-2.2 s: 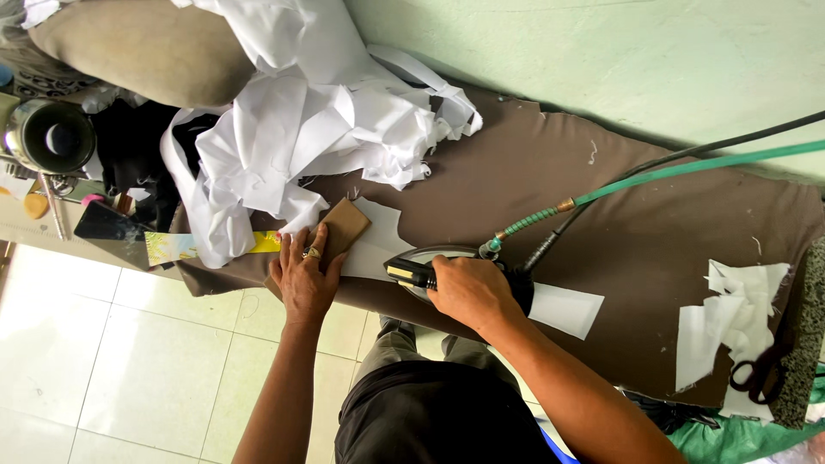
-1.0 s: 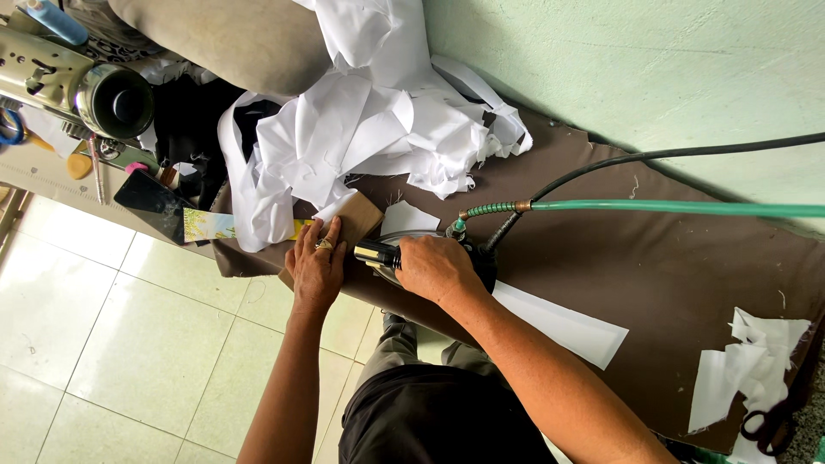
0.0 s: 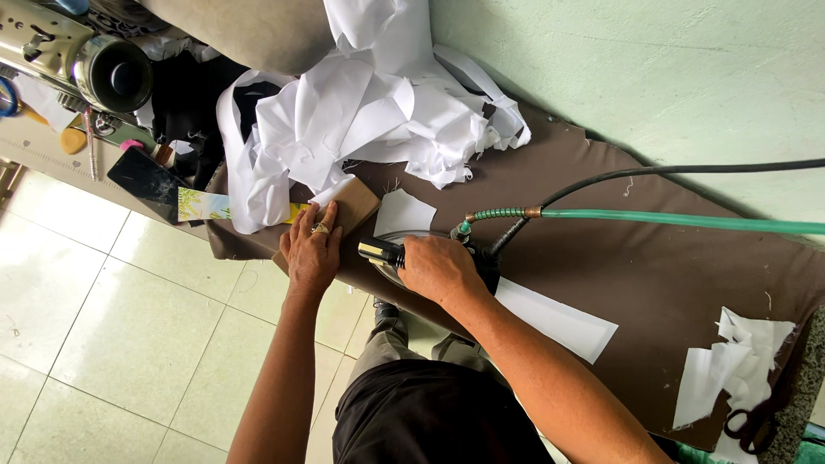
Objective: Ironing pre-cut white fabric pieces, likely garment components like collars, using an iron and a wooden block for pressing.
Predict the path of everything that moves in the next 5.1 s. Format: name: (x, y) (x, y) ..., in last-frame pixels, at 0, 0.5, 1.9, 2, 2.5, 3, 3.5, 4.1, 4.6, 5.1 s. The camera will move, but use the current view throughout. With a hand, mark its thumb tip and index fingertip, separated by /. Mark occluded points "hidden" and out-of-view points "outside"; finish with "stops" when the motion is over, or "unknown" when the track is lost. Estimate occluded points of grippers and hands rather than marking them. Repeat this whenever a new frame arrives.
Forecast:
right hand: (404, 266)/(416, 258) (390, 258)/(405, 250) stops

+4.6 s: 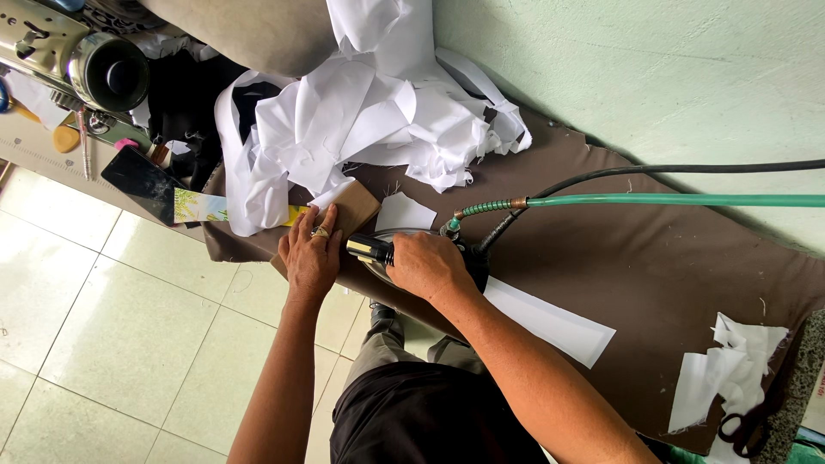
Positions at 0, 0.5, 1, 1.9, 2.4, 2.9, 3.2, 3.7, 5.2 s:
black steam iron with green hose: (416, 258) (417, 258) (416, 258) (416, 259) (416, 258) (439, 268) (511, 301) (588, 343) (568, 329)
wooden pressing block: (330, 228) (331, 229) (330, 228) (330, 228) (331, 227) (330, 229) (323, 249) (447, 296) (408, 261)
left hand: (339, 234)/(334, 206) (339, 234)/(334, 206) (340, 233)/(335, 206) (339, 234)/(334, 206) (339, 233)/(334, 206) (352, 240)/(333, 208) (343, 262)/(322, 232) (441, 316)/(466, 293) (401, 287)/(426, 255)
right hand: (390, 264)/(405, 255) (390, 262)/(405, 255) (391, 263)/(405, 255) (390, 262)/(405, 255) (390, 261)/(405, 255) (413, 271)/(425, 264) (488, 306)/(504, 301) (566, 344)/(579, 338) (547, 322)/(564, 321)

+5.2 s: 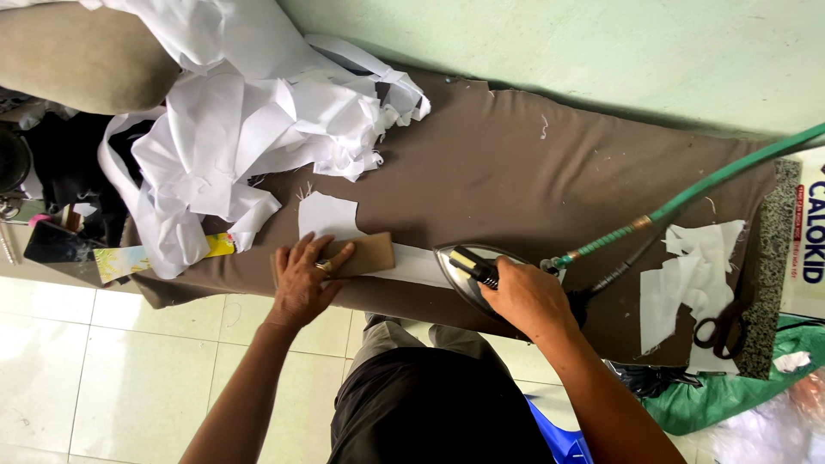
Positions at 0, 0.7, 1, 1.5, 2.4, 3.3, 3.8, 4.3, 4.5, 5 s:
black steam iron with green hose: (505, 284) (576, 305) (544, 298) (506, 282) (638, 176) (632, 197) stops
wooden pressing block: (338, 259) (433, 276) (342, 256) (347, 259) (546, 283) (320, 238) (403, 175) stops
long white cut fabric piece: (415, 266) (415, 266) (415, 266) (415, 266) (415, 266) (415, 266) (415, 266) (415, 266) (415, 266) (400, 275)
left hand: (342, 285)/(354, 249) (431, 297)/(449, 271) (352, 279)/(356, 243) (352, 286)/(365, 248) (544, 308)/(568, 280) (329, 262)/(321, 226) (337, 210)/(330, 185) (300, 248)/(299, 252) (318, 245)/(309, 254) (393, 304)/(373, 296)
right hand: (483, 282)/(503, 277) (550, 299)/(572, 293) (521, 306)/(536, 295) (482, 284)/(500, 278) (628, 198)/(643, 201) (633, 287)/(656, 278) (558, 290)/(562, 280) (424, 268)/(426, 258) (400, 276)/(401, 266) (402, 248)/(419, 262)

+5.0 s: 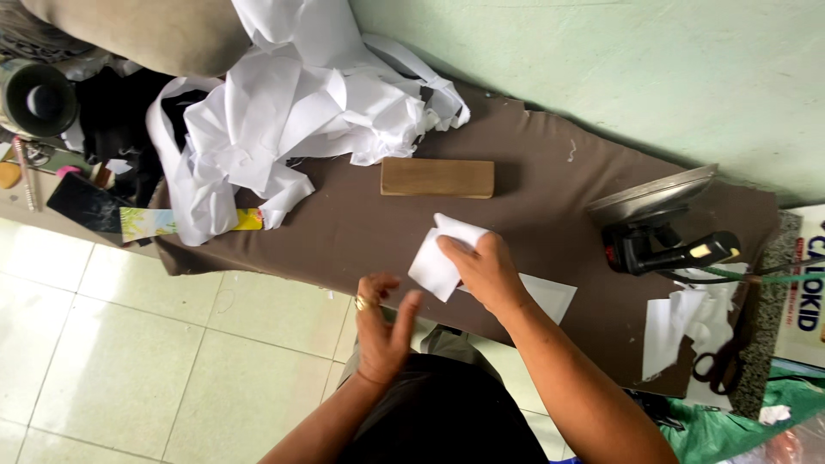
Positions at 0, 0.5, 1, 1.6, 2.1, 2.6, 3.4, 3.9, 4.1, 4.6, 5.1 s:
black steam iron with green hose: (655, 223) (655, 223) (660, 218) (555, 304) (574, 270) (528, 280) (366, 242) (326, 232) (316, 231) (311, 232) (341, 235)
left hand: (422, 296)/(402, 286) (312, 221)/(341, 207) (307, 245)/(277, 234) (440, 300)/(422, 258) (435, 301)/(417, 259) (406, 289)/(376, 252) (341, 291)/(294, 267) (329, 309)/(287, 289) (331, 282)/(293, 262) (319, 281)/(293, 261) (340, 273)/(308, 247)
right hand: (436, 243)/(448, 260) (533, 266)/(533, 249) (644, 259)/(680, 254) (510, 309)/(544, 311) (549, 259)/(582, 264) (495, 291)/(518, 283) (325, 245)/(368, 239) (289, 231)/(331, 225) (276, 230)/(322, 222) (268, 225)/(313, 219) (306, 217)/(347, 222)

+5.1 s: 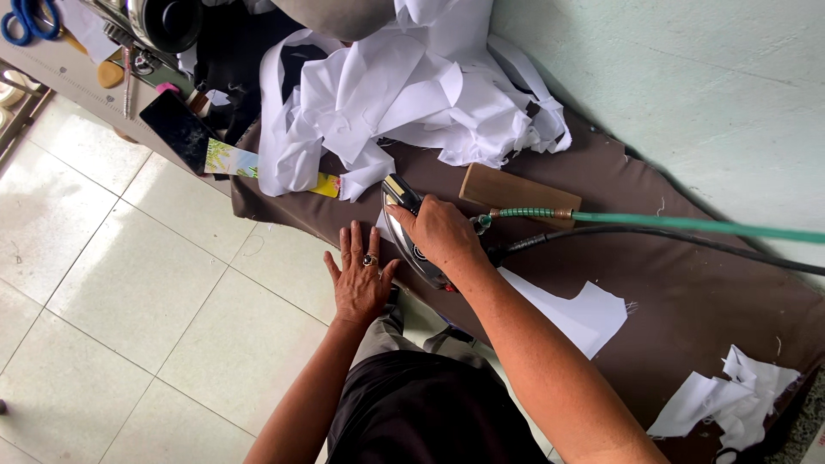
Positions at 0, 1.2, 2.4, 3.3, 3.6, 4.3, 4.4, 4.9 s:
black steam iron with green hose: (428, 232) (476, 263) (563, 314) (441, 231) (425, 232) (507, 278) (526, 289) (604, 360)
wooden pressing block: (520, 196) (520, 196) (437, 224) (334, 251) (321, 263) (381, 238) (390, 239) (498, 290)
left hand: (399, 263)/(376, 228) (422, 181)/(424, 171) (452, 248)/(467, 215) (351, 259)/(320, 234) (337, 261)/(308, 239) (393, 263)/(392, 211) (400, 266)/(416, 223) (500, 320)/(527, 285)
right hand: (394, 203)/(426, 218) (440, 247)/(466, 256) (534, 303)/(553, 304) (395, 216)/(428, 223) (372, 228)/(409, 226) (472, 266)/(503, 277) (494, 281)/(522, 292) (592, 344)/(604, 355)

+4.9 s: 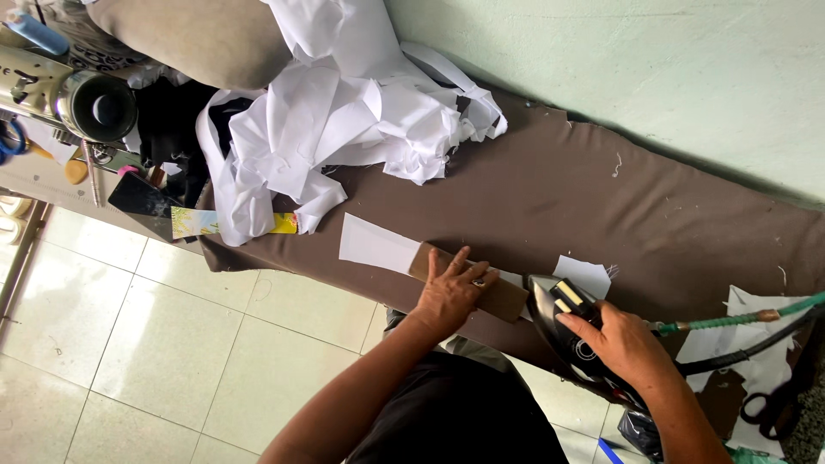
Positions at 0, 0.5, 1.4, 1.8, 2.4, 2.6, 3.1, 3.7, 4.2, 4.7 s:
black steam iron with green hose: (583, 330) (571, 324) (593, 295) (605, 286) (575, 316) (556, 310) (589, 298) (600, 289) (586, 316) (555, 303)
wooden pressing block: (469, 282) (376, 241) (495, 290) (494, 271) (409, 256) (416, 254) (436, 262) (492, 292) (450, 271) (414, 258)
left hand: (477, 311)/(496, 271) (386, 265)/(395, 218) (488, 320)/(515, 283) (491, 293)/(512, 253) (419, 275)/(419, 230) (424, 274)/(426, 230) (439, 285)/(449, 241) (487, 315)/(510, 278) (451, 295)/(471, 252) (424, 279)/(435, 235)
right hand: (564, 316)/(585, 324) (537, 330)/(560, 319) (577, 276)/(603, 290) (592, 258)/(616, 271) (535, 325)/(564, 321) (509, 317)/(539, 314) (562, 286)/(588, 291) (581, 264)/(607, 280) (553, 326)/(575, 314) (532, 316)/(546, 303)

